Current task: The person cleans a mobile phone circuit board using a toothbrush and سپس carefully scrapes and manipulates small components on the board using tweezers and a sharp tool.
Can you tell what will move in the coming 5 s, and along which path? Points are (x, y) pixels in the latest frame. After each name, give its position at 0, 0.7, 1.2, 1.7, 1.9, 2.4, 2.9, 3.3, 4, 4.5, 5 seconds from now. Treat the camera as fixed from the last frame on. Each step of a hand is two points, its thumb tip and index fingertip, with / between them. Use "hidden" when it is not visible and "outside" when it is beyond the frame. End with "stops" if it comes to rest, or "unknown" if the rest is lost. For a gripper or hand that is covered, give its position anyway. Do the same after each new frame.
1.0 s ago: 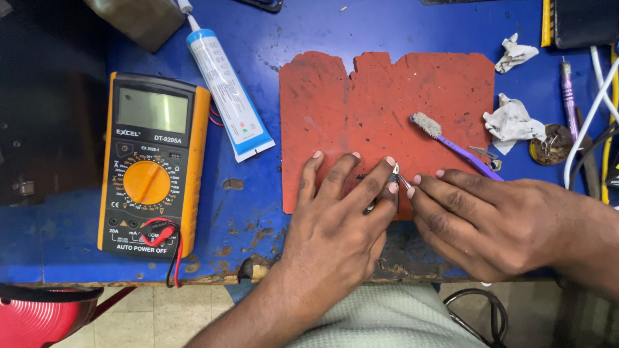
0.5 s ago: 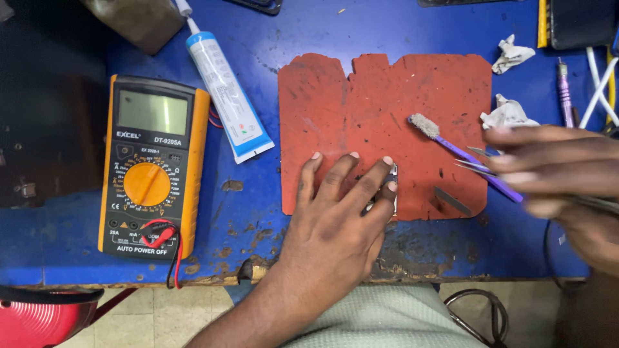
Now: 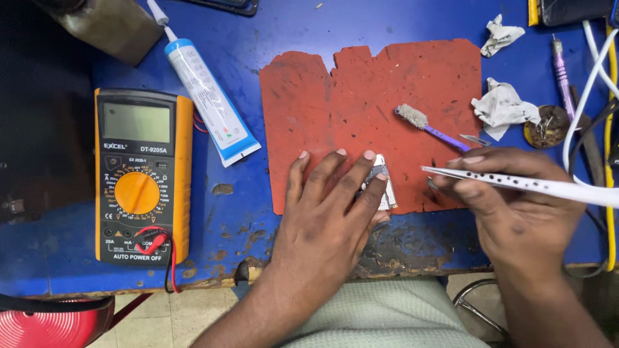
silver perforated tweezers: (522, 184) (447, 203) (431, 222) (409, 224) (415, 224) (406, 222) (397, 224) (398, 226) (407, 221) (403, 225) (405, 226)
left hand: (381, 218)/(380, 176) (368, 219)/(380, 179) (364, 216)/(373, 185) (358, 222)/(368, 198) (358, 221)/(368, 191) (356, 226)/(371, 189) (355, 227)/(364, 195) stops
right hand: (469, 180)/(483, 170) (407, 186)/(418, 172) (391, 195)/(389, 182) (389, 212)/(379, 194) (388, 211)/(379, 194) (388, 213)/(390, 204) (380, 206)/(404, 218) (381, 204)/(403, 215) (380, 209)/(406, 213) (385, 209)/(384, 207) (384, 212)/(376, 204)

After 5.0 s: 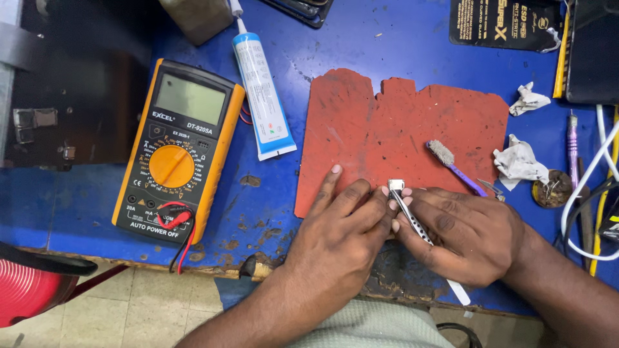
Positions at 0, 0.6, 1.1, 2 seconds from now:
silver perforated tweezers: (428, 244) (425, 240) (425, 245) outside
right hand: (409, 228)/(404, 219) (406, 231)/(406, 222) (405, 228)/(434, 237) (575, 182)/(584, 194)

